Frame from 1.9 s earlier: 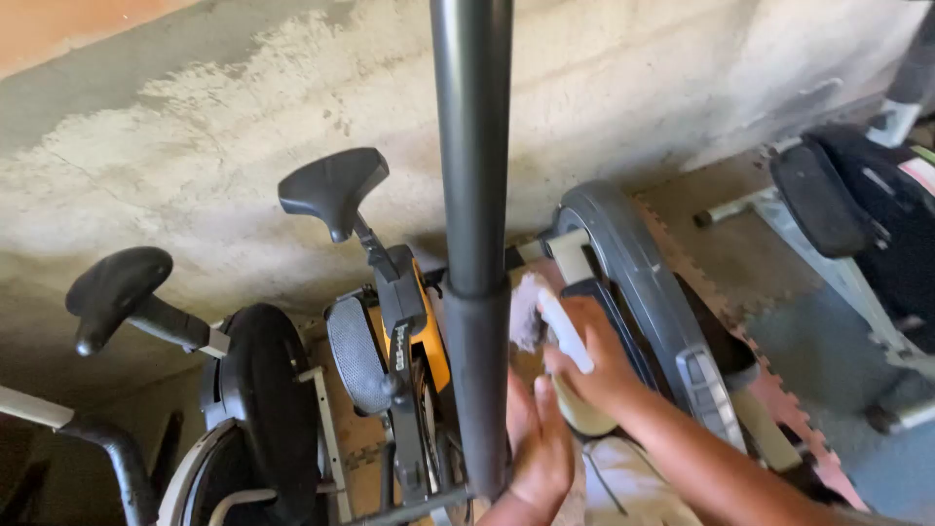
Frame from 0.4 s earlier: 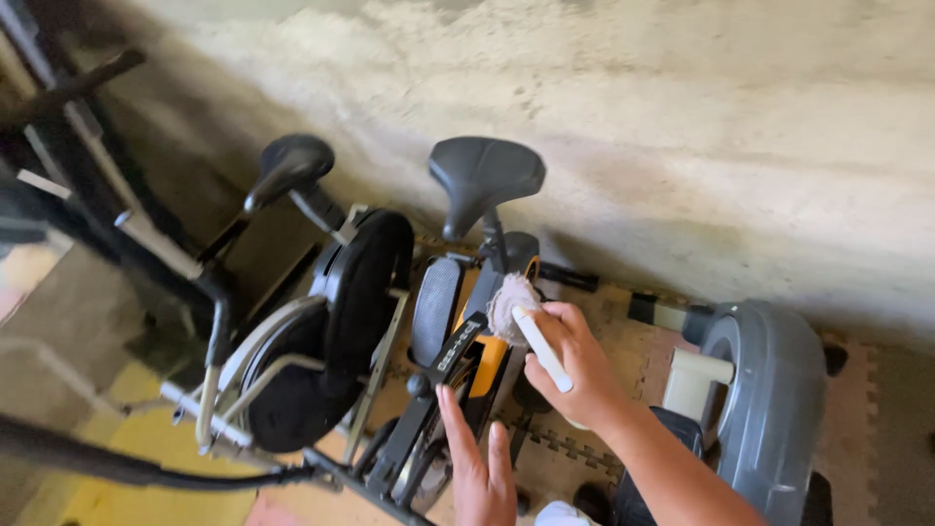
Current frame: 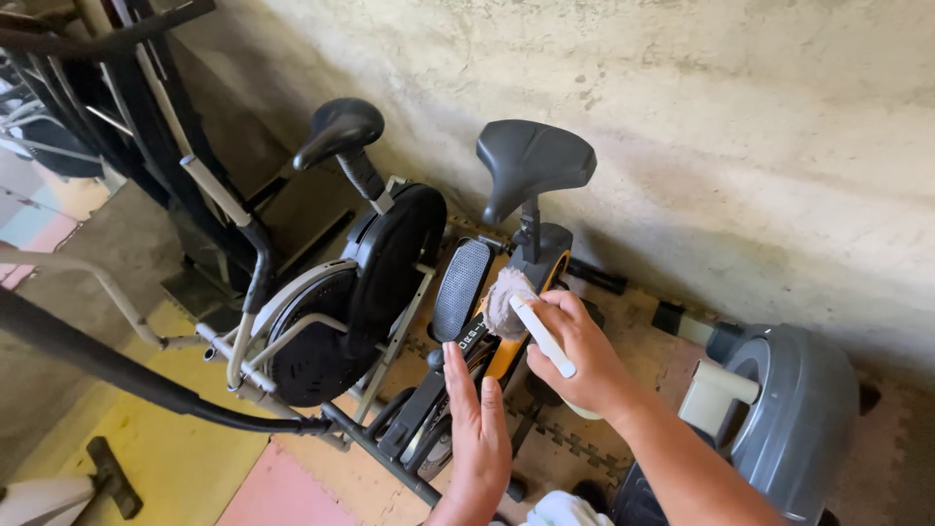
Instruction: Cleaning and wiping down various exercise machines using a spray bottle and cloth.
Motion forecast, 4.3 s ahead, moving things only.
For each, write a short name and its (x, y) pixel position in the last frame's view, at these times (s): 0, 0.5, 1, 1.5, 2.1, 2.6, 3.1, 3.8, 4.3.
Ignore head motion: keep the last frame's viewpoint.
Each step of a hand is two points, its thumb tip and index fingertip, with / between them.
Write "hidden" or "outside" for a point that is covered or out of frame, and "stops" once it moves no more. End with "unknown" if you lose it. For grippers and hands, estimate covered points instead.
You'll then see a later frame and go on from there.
spray bottle with white trigger: (552, 351) (536, 366) (541, 377) (548, 380) (555, 350) (553, 330) (543, 314) (588, 184) (574, 161)
fluffy pale pink cloth: (505, 301) (494, 319) (500, 318) (505, 324) (511, 304) (498, 283) (485, 282) (526, 178) (542, 180)
left hand: (490, 380)/(451, 346) (482, 400)/(449, 363) (478, 407)/(444, 365) (516, 434)/(481, 384) (500, 381)/(464, 346) (496, 369)/(466, 336) (499, 350)/(467, 324) (541, 222)/(508, 216) (527, 212)/(506, 159)
right hand: (532, 353)/(526, 305) (513, 368)/(509, 317) (518, 372)/(517, 321) (526, 379)/(526, 328) (536, 354)/(528, 309) (531, 332)/(516, 284) (523, 318)/(502, 273) (570, 198)/(537, 162) (563, 176)/(518, 162)

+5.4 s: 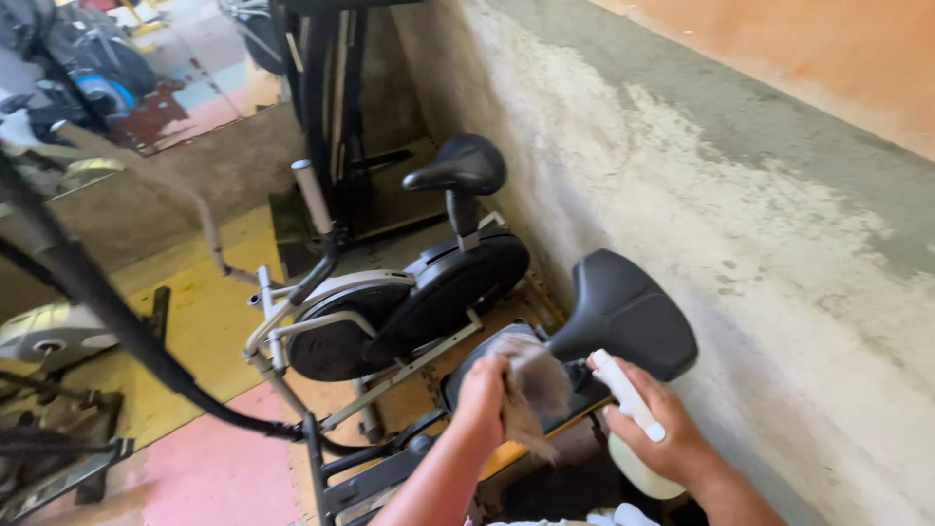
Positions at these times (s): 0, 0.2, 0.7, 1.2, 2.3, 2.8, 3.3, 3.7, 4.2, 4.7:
spray bottle with white trigger: (637, 415) (683, 407) (707, 411) (715, 393) (702, 369) (694, 363) (698, 362) (658, 377) (632, 394) (677, 343)
fluffy pale pink cloth: (529, 387) (539, 371) (623, 357) (637, 322) (626, 346) (624, 305) (599, 301) (562, 349) (533, 368) (581, 356)
left hand: (504, 358)/(517, 361) (529, 337)/(535, 334) (618, 343)/(611, 328) (673, 337)/(653, 307) (650, 372)/(638, 341) (650, 313)/(624, 284) (602, 305)/(572, 289) (548, 347)/(545, 361) (539, 352)/(537, 337) (612, 364)/(590, 337)
right hand: (611, 413)/(603, 362) (659, 407)/(654, 363) (688, 416)/(680, 378) (702, 401)/(695, 362) (689, 376)/(669, 340) (682, 367)/(664, 334) (681, 368)/(662, 335) (652, 385)/(628, 353) (629, 403)/(609, 380) (657, 344)/(645, 309)

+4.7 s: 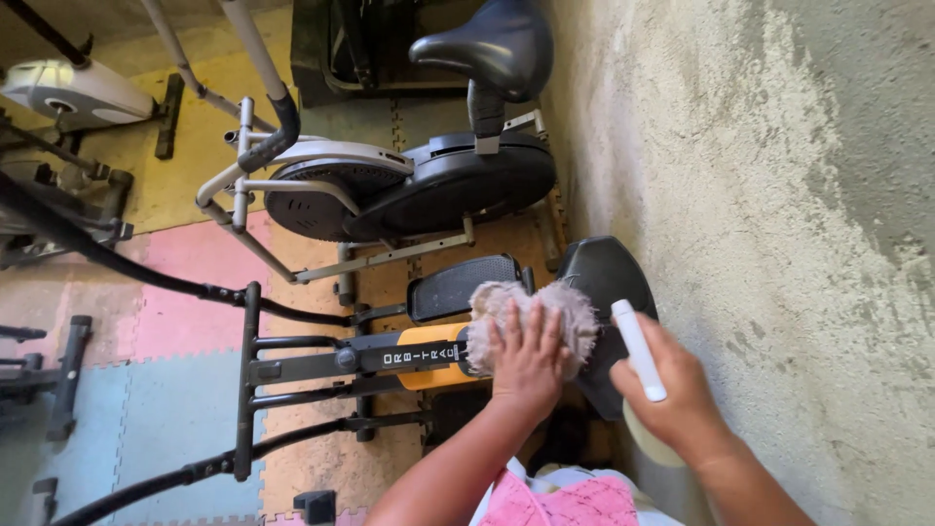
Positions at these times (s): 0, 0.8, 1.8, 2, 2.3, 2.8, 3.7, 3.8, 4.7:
spray bottle with white trigger: (646, 374) (739, 423) (665, 455) (622, 437) (588, 426) (516, 413) (384, 454) (389, 452) (366, 431)
fluffy pale pink cloth: (533, 324) (614, 275) (582, 339) (545, 317) (527, 322) (491, 338) (464, 387) (464, 387) (514, 348)
left hand: (565, 349)/(554, 307) (643, 285)/(630, 246) (556, 365)/(607, 366) (518, 341)/(560, 326) (507, 364)/(538, 321) (453, 401)/(463, 345) (412, 449)/(369, 393) (423, 455)/(375, 393) (379, 433)/(339, 375)
right hand: (620, 364)/(630, 312) (708, 408)/(718, 359) (638, 435)/(659, 384) (598, 418)/(617, 367) (564, 410)/(578, 356) (482, 407)/(484, 344) (348, 485)/(362, 389) (362, 490)/(366, 391) (486, 351)/(494, 317)

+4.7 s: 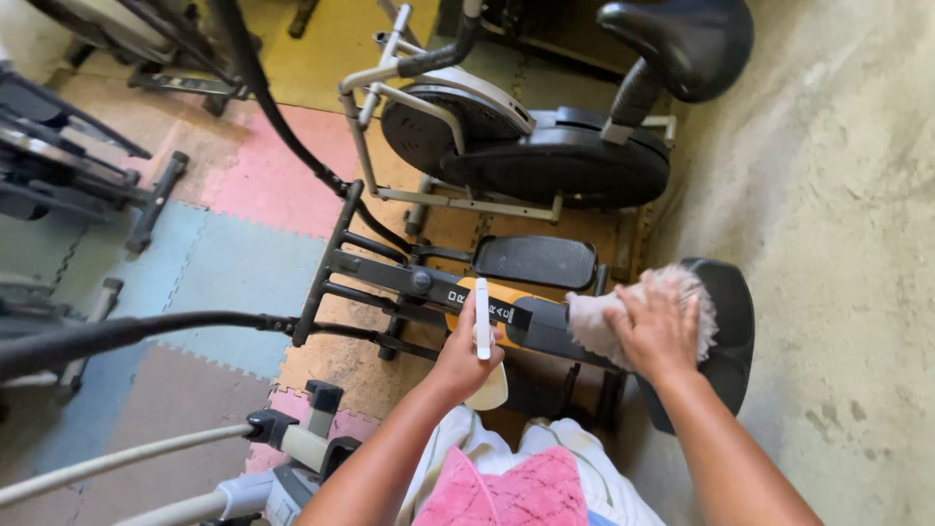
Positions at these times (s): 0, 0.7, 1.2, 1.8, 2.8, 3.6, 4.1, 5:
spray bottle with white trigger: (484, 345) (506, 318) (517, 338) (543, 342) (544, 248) stops
fluffy pale pink cloth: (647, 314) (647, 289) (596, 376) (599, 370) (601, 275) (570, 266) (611, 267) (573, 306)
left hand: (496, 350)/(471, 289) (517, 330)/(511, 272) (515, 354)/(528, 311) (537, 357)/(538, 335) (561, 264)/(552, 221) (557, 260)/(548, 241) stops
right hand: (609, 312)/(620, 285) (599, 293)/(636, 276) (624, 389)/(617, 378) (630, 380)/(606, 370) (606, 303)/(611, 286) (565, 291)/(567, 278) (607, 284)/(607, 271) (575, 313)/(581, 304)

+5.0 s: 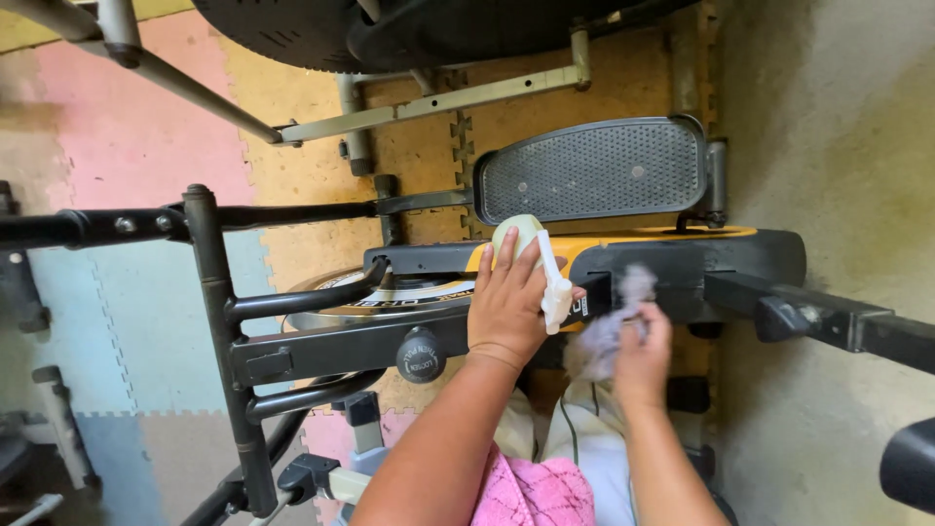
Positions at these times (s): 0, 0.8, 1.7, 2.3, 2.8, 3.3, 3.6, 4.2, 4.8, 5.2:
spray bottle with white trigger: (539, 266) (546, 266) (472, 450) (460, 442) (507, 386) (508, 375) (463, 418) (466, 422) (432, 426) (432, 421)
fluffy pale pink cloth: (614, 327) (617, 286) (519, 319) (558, 302) (583, 312) (556, 270) (461, 287) (558, 289) (509, 293) (396, 314)
left hand: (581, 295)/(559, 258) (581, 294)/(566, 255) (503, 450)/(471, 426) (473, 451)/(414, 406) (519, 401)/(492, 356) (524, 388)/(489, 363) (477, 414)/(432, 381) (482, 420)/(437, 380) (445, 423)/(397, 390) (445, 418)/(397, 384)
right hand: (617, 325)/(626, 306) (608, 309)/(610, 290) (510, 352)/(510, 318) (568, 327)/(551, 301) (587, 303)/(580, 281) (554, 285)/(547, 258) (461, 333)/(449, 314) (564, 289)/(557, 268) (515, 317)/(494, 300) (418, 345)/(393, 332)

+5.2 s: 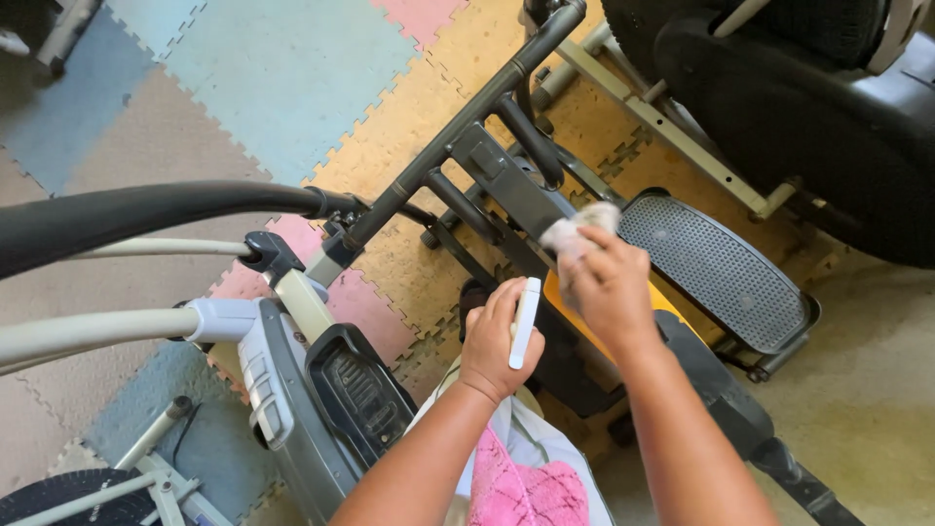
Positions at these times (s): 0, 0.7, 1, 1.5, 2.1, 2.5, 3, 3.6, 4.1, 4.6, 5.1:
spray bottle with white trigger: (523, 326) (472, 318) (460, 317) (476, 290) (461, 286) (468, 289) (498, 327) (514, 343) (564, 374) (575, 366) (577, 368)
fluffy pale pink cloth: (579, 237) (527, 173) (542, 208) (532, 252) (498, 155) (538, 208) (571, 292) (574, 285) (666, 376) (653, 329) (604, 301)
left hand: (532, 332)/(525, 281) (483, 318)/(464, 274) (472, 313)/(447, 274) (488, 281)/(474, 253) (475, 275)/(454, 242) (483, 278)/(464, 241) (506, 331)/(507, 288) (521, 347)/(535, 308) (562, 388)/(583, 352) (574, 378)/(594, 342) (574, 379)/(593, 341)
right hand: (569, 269)/(563, 247) (499, 198)/(506, 167) (519, 265)/(513, 209) (535, 308)/(518, 259) (481, 222)/(464, 166) (501, 265)/(515, 213) (563, 342)/(546, 305) (532, 326)/(543, 288) (652, 414)/(663, 382) (628, 343)/(640, 323) (601, 334)/(595, 323)

